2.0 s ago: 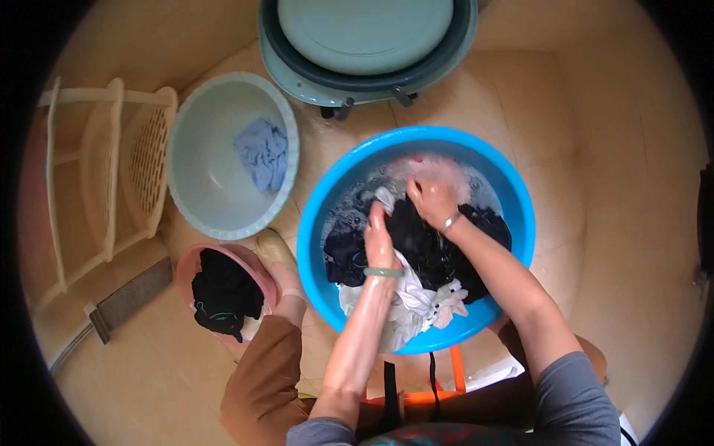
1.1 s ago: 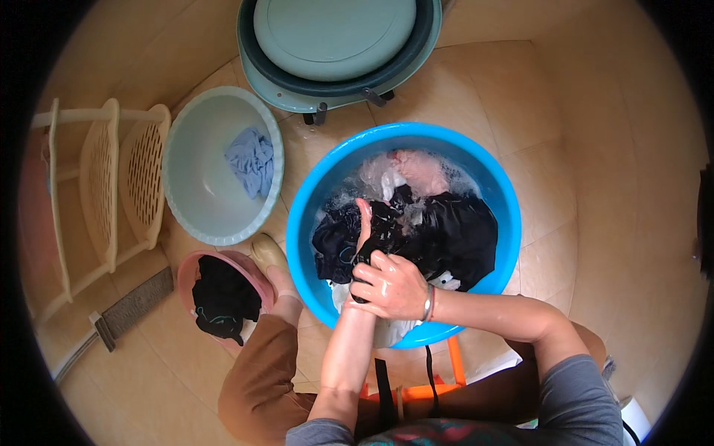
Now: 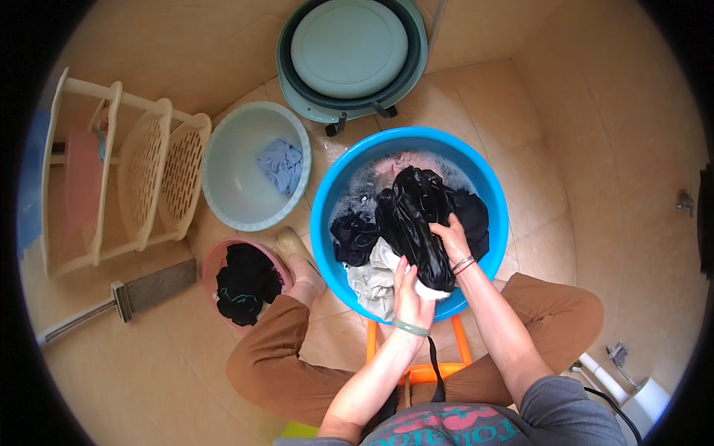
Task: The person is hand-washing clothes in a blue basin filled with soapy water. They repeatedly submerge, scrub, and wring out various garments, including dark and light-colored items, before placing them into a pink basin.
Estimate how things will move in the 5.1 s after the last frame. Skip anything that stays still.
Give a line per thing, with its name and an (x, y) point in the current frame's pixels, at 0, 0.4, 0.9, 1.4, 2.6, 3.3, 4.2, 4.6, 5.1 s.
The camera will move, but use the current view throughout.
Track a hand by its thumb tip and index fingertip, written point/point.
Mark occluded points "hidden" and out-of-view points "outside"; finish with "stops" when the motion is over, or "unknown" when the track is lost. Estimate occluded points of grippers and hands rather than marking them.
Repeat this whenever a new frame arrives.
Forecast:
black garment with white collar: (419, 223) (406, 231) (410, 216) (401, 221) (403, 229) (397, 224) (403, 217) (393, 207) (391, 222)
left hand: (410, 267)/(403, 252) (370, 241)/(359, 218) (354, 202)/(385, 193) (373, 213)/(363, 206) (379, 218)/(390, 216) (375, 214)/(373, 212) (378, 214)/(388, 210) (378, 200)/(349, 192) (369, 201)/(368, 197)
right hand: (429, 222)/(432, 211) (440, 256)/(442, 239) (447, 208)/(430, 172) (387, 203)/(383, 193) (383, 204)/(389, 203) (393, 199)/(388, 191) (367, 227)/(377, 227) (397, 182)/(400, 170) (391, 193)/(385, 190)

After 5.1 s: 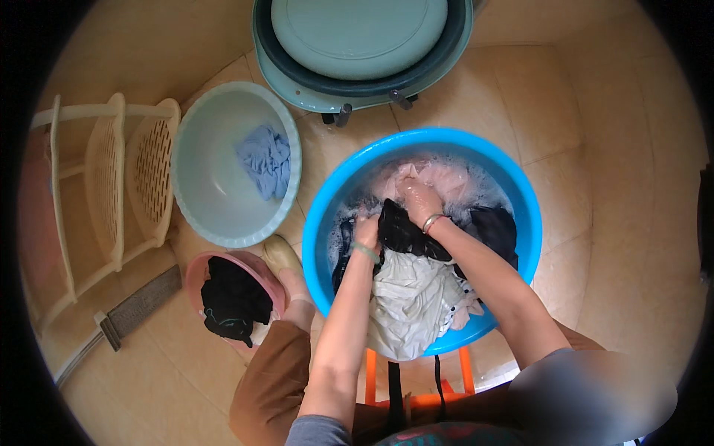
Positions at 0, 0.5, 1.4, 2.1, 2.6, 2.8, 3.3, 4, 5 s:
black garment with white collar: (404, 232) (423, 250) (398, 230) (409, 255) (424, 252) (420, 256) (408, 258) (439, 270) (460, 335)
left hand: (379, 205)/(377, 196) (396, 224)/(409, 207) (394, 228)/(366, 198) (390, 234)/(405, 223) (379, 235)/(389, 223) (384, 233)/(394, 227) (361, 256)/(339, 231) (396, 255)/(387, 243) (393, 285)/(397, 269)
right hand: (407, 196)/(400, 191) (377, 325)/(381, 318) (400, 226)/(396, 202) (381, 342)/(383, 332) (379, 267)/(389, 269) (429, 209)/(436, 214) (438, 319)/(428, 308) (495, 266)/(501, 260) (563, 332)/(559, 286)

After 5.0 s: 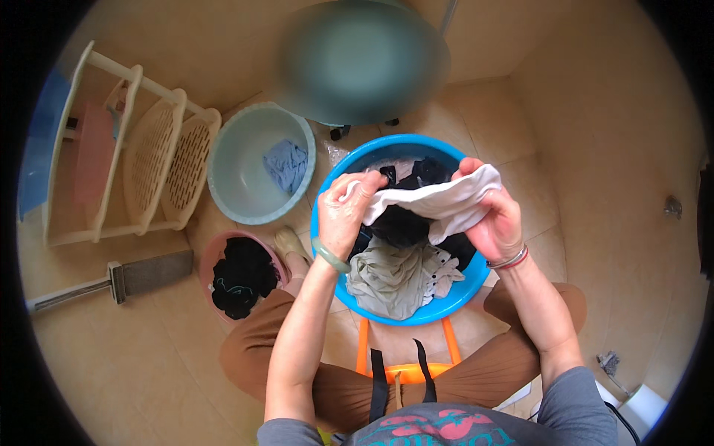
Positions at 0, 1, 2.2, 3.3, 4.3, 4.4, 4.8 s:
black garment with white collar: (415, 210) (399, 223) (393, 232) (417, 220) (399, 233) stops
left hand: (372, 177)/(376, 180) (393, 200)/(390, 191) (385, 216)/(406, 230) (407, 241)/(402, 238) (391, 235)/(401, 237) stops
right hand: (482, 197)/(463, 164) (402, 209)/(399, 202) (364, 295)/(364, 281) (445, 194)/(431, 197) (402, 213)/(407, 216) (404, 219)/(409, 218) (400, 214)/(405, 217)

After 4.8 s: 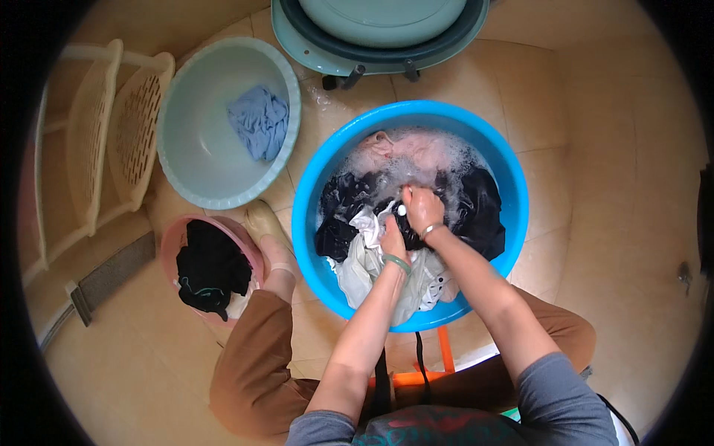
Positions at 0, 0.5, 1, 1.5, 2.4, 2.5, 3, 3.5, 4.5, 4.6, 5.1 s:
black garment with white collar: (399, 221) (415, 197) (394, 214) (399, 202) (438, 246) (454, 250) (474, 258) (458, 258) (478, 274) (487, 280) (461, 247)
left hand: (388, 214)/(400, 217) (403, 198)/(372, 192) (378, 195)/(376, 196) (379, 187)/(392, 180) (429, 265)/(450, 255) (432, 273)/(457, 262) (487, 295)/(441, 244) (467, 288)/(451, 254) (469, 301)/(490, 283) (502, 321)/(502, 289) (490, 291)/(471, 273)
right hand: (400, 195)/(406, 198) (436, 182)/(449, 164) (396, 187)/(404, 175) (418, 231)/(416, 220) (481, 214)/(449, 204) (484, 245)/(454, 227) (489, 230)/(476, 217) (461, 229)/(471, 209) (487, 230)/(463, 216) (485, 250)/(470, 230) (453, 248)/(464, 227)

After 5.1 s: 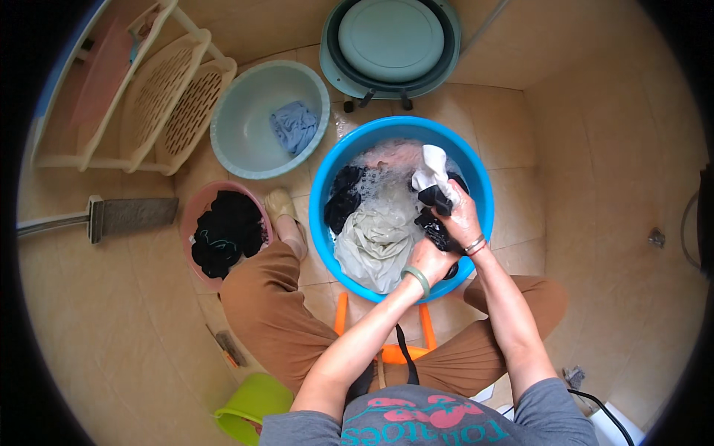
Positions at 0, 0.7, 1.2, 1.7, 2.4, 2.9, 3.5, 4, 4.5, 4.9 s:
black garment with white collar: (437, 212) (440, 236) (441, 236) (449, 240) (450, 243) (446, 259) (456, 258) (443, 234) (422, 187) (397, 167)
left hand: (464, 251)/(448, 242) (430, 211)/(446, 216) (431, 222)/(469, 226) (474, 239)/(461, 214) (455, 234)/(466, 239) (456, 241)/(476, 244) (470, 250)/(454, 229) (454, 222)/(437, 202) (415, 162)/(439, 167) (461, 189)/(447, 172)
right hand: (431, 210)/(438, 193) (445, 208)/(450, 164) (506, 199)/(464, 174) (452, 185)/(442, 184) (500, 169)/(437, 167) (497, 199)/(473, 194) (454, 186)/(439, 181) (432, 167)/(422, 167) (431, 236)/(448, 193) (475, 174)/(461, 174)

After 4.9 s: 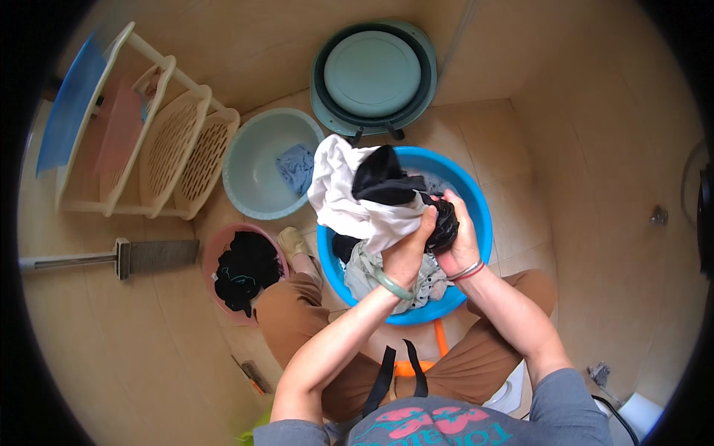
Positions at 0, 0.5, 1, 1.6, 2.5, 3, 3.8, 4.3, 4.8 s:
black garment with white collar: (379, 198) (459, 272) (409, 210) (406, 196) (174, 294) (223, 292) (225, 281) (218, 286) (216, 271)
left hand: (433, 209)/(422, 196) (442, 284)/(444, 268) (435, 252)/(427, 237) (358, 210)/(353, 209) (182, 271)/(199, 253) (229, 289)/(232, 291) (260, 291)/(235, 276) (247, 281)/(228, 271) (320, 192)/(320, 183)
right hand: (452, 192)/(439, 195) (422, 244)/(407, 234) (437, 214)/(427, 219) (456, 175)/(464, 165) (202, 284)/(202, 256) (240, 301)/(240, 278) (237, 229)/(237, 225) (355, 238)/(352, 237) (407, 266)/(400, 261)

